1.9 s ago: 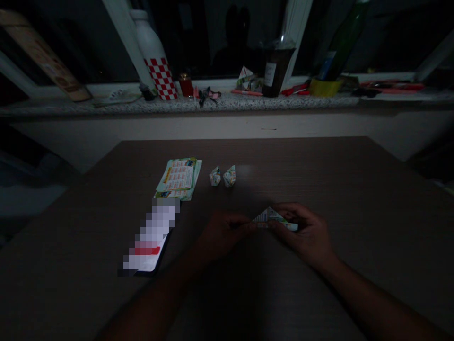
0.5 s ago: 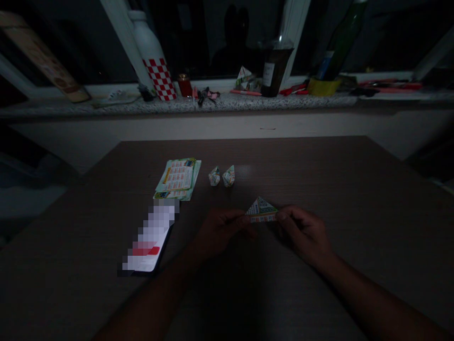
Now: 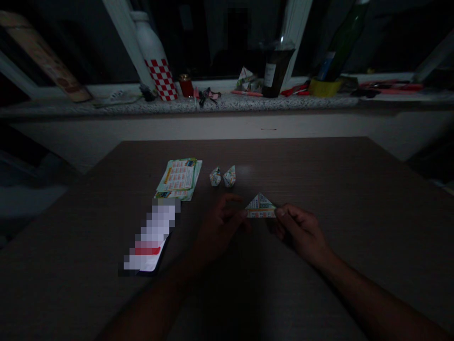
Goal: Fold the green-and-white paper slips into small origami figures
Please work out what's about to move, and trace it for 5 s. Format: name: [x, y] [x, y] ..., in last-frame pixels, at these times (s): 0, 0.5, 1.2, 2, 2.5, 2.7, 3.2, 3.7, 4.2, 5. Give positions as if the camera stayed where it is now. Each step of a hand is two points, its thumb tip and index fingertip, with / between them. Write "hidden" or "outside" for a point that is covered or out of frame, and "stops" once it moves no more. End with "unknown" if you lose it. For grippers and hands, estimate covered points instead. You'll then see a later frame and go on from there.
green-and-white folded paper slip: [260, 207] [260, 206] [261, 217] [268, 227] [259, 211] [260, 217] [260, 221] [263, 224] [266, 237] [263, 214]
left hand: [246, 210]/[243, 201] [246, 215]/[247, 211] [252, 221]/[250, 221] [274, 247]/[271, 232] [250, 213]/[251, 215] [251, 213]/[252, 220] [251, 216]/[252, 223] [252, 220]/[251, 231] [257, 227]/[253, 241] [254, 220]/[248, 237]
right hand: [279, 211]/[281, 229] [277, 209]/[279, 226] [267, 218]/[265, 224] [271, 229]/[272, 242] [271, 216]/[272, 225] [269, 216]/[266, 210] [266, 218]/[261, 219] [264, 225]/[260, 220] [266, 226]/[266, 232] [268, 220]/[269, 224]

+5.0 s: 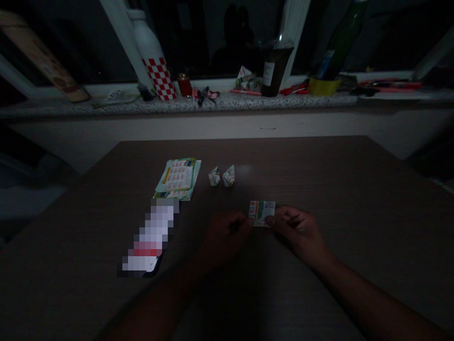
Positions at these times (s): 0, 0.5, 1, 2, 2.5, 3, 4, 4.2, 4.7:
green-and-white folded paper slip: [262, 213] [260, 226] [260, 220] [261, 220] [258, 221] [255, 215] [252, 213] [250, 214] [257, 217]
left hand: [253, 220]/[247, 236] [252, 219]/[249, 208] [250, 224]/[254, 216] [252, 216]/[249, 222] [255, 226]/[260, 216] [251, 223]/[256, 213] [259, 227]/[260, 219] [257, 224]/[261, 221] [250, 214]/[248, 210]
right hand: [267, 219]/[268, 223] [266, 229]/[265, 220] [273, 229]/[267, 214] [269, 217]/[281, 218] [262, 229]/[258, 215] [266, 225]/[258, 213] [265, 232]/[259, 216] [268, 232]/[255, 223] [268, 225]/[263, 214]

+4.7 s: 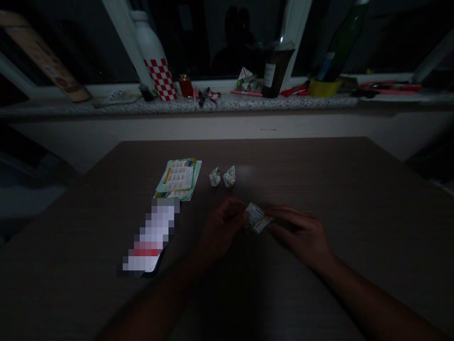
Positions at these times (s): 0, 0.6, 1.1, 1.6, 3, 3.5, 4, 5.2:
green-and-white folded paper slip: [258, 218] [260, 212] [260, 214] [262, 217] [267, 234] [262, 231] [267, 228] [266, 233]
left hand: [251, 215]/[248, 210] [249, 223]/[251, 218] [252, 227]/[252, 221] [253, 223]/[250, 229] [264, 222]/[262, 232] [260, 221]/[257, 231] stops
right hand: [269, 226]/[264, 215] [271, 222]/[270, 215] [273, 225]/[272, 219] [271, 221]/[276, 226] [272, 228]/[281, 258] [277, 225]/[283, 252] [260, 239]/[282, 259] [268, 233]/[265, 217]

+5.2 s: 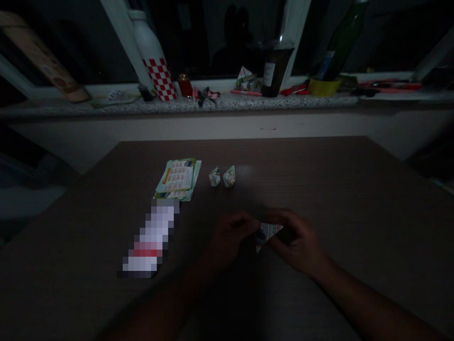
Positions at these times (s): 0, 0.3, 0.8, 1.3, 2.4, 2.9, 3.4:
green-and-white folded paper slip: [266, 233] [262, 233] [267, 245] [267, 242] [264, 240] [261, 240] [267, 233]
left hand: [260, 222]/[257, 230] [257, 220]/[253, 234] [266, 230]/[255, 252] [261, 227]/[265, 254] [260, 227]/[262, 254] [261, 224]/[259, 248] [264, 225]/[261, 246]
right hand: [267, 233]/[264, 217] [267, 233]/[262, 225] [262, 241]/[269, 248] [262, 254]/[264, 256] [267, 235]/[269, 261] [264, 237]/[270, 261] [261, 236]/[269, 257]

